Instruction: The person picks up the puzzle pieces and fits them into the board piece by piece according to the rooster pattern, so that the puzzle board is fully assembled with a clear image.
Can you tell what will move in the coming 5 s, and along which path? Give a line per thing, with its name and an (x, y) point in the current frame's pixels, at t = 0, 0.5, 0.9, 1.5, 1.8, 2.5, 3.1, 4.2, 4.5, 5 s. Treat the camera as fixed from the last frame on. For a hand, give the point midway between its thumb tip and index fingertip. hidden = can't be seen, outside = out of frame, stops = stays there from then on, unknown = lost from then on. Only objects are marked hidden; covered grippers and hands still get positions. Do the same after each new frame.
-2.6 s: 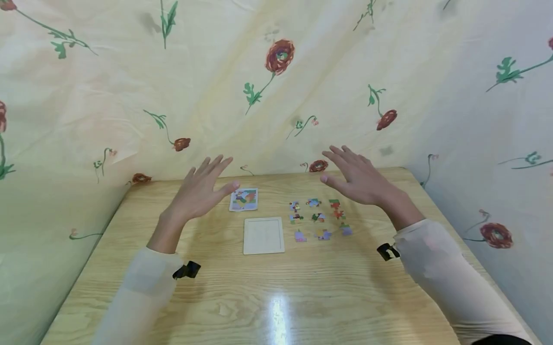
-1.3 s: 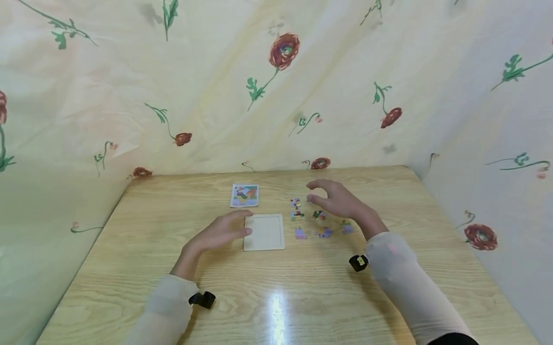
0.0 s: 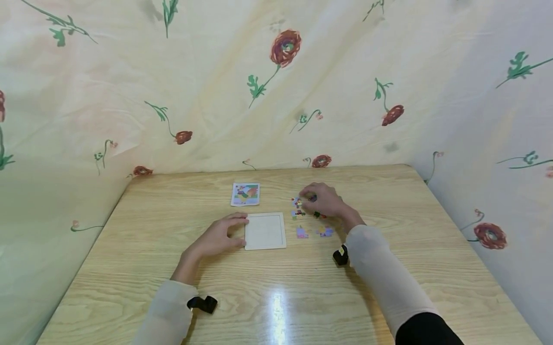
rooster head puzzle piece: (296, 201) (297, 200) (297, 200) (293, 200) (287, 202) (271, 211) (259, 217) stops
right hand: (309, 200) (308, 200) (309, 200) (305, 201) (299, 204) (282, 214) (271, 218) (266, 218) stops

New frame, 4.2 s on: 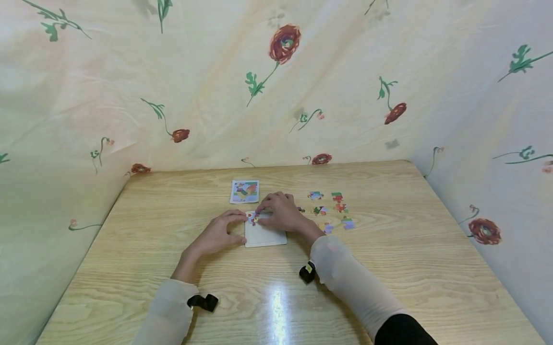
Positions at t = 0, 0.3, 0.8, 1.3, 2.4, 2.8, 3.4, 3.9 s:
right hand: (265, 218) (265, 218) (265, 218) (266, 217) (326, 191) (334, 192) (328, 194) (328, 194)

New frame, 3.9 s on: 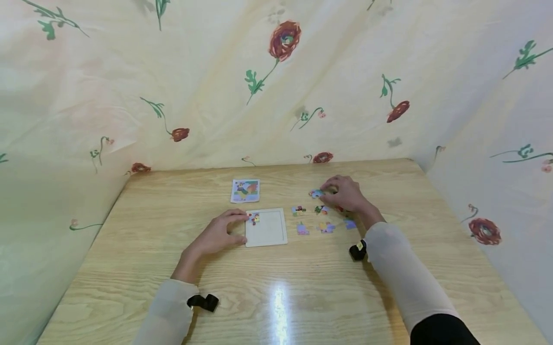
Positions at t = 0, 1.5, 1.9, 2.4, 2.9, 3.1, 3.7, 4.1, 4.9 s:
blue sky puzzle piece: (316, 194) (267, 213) stops
right hand: (329, 194) (278, 214) (277, 217) (276, 218) (272, 217) (271, 218) (271, 218) (270, 217) (325, 192)

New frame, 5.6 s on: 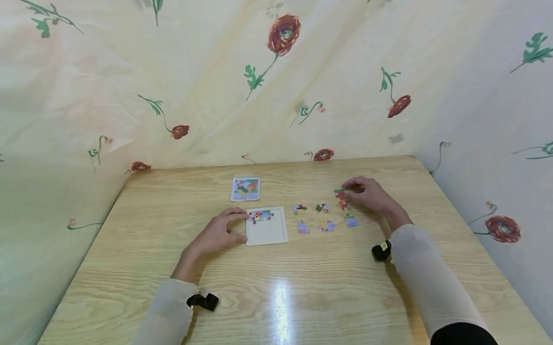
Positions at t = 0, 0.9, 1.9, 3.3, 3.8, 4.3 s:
green and red corner puzzle piece: (340, 193) (339, 193) (301, 201) (274, 214) stops
right hand: (352, 190) (351, 194) (312, 202) (286, 214) (284, 216) (282, 218)

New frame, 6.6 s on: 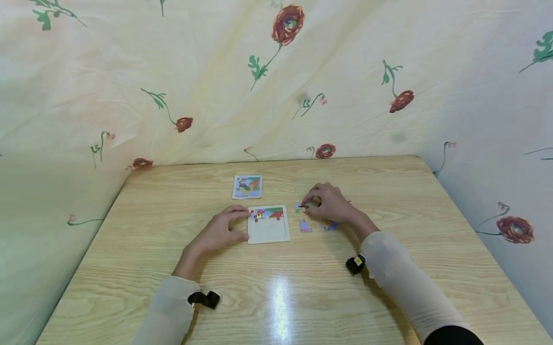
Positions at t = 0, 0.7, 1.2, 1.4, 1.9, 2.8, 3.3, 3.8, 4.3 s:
rooster chest puzzle piece: (301, 207) (280, 210) (261, 217) (258, 219) stops
right hand: (312, 209) (291, 212) (274, 219) (270, 220) (270, 223) (268, 223) (268, 223) (289, 214) (327, 206)

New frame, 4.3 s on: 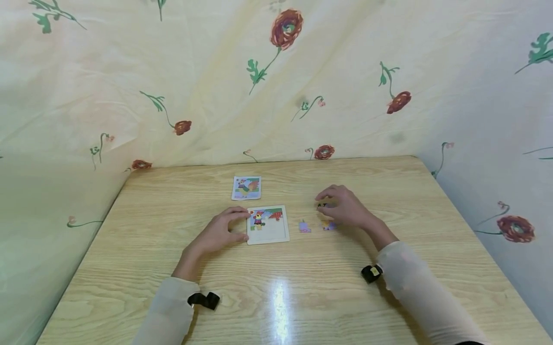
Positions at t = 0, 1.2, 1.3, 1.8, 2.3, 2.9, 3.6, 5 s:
dark green rooster wing puzzle piece: (322, 206) (323, 206) (323, 206) (319, 204) (304, 205) (292, 210) (278, 215) (268, 223)
right hand: (326, 207) (336, 207) (335, 207) (331, 206) (316, 207) (304, 212) (291, 217) (281, 228)

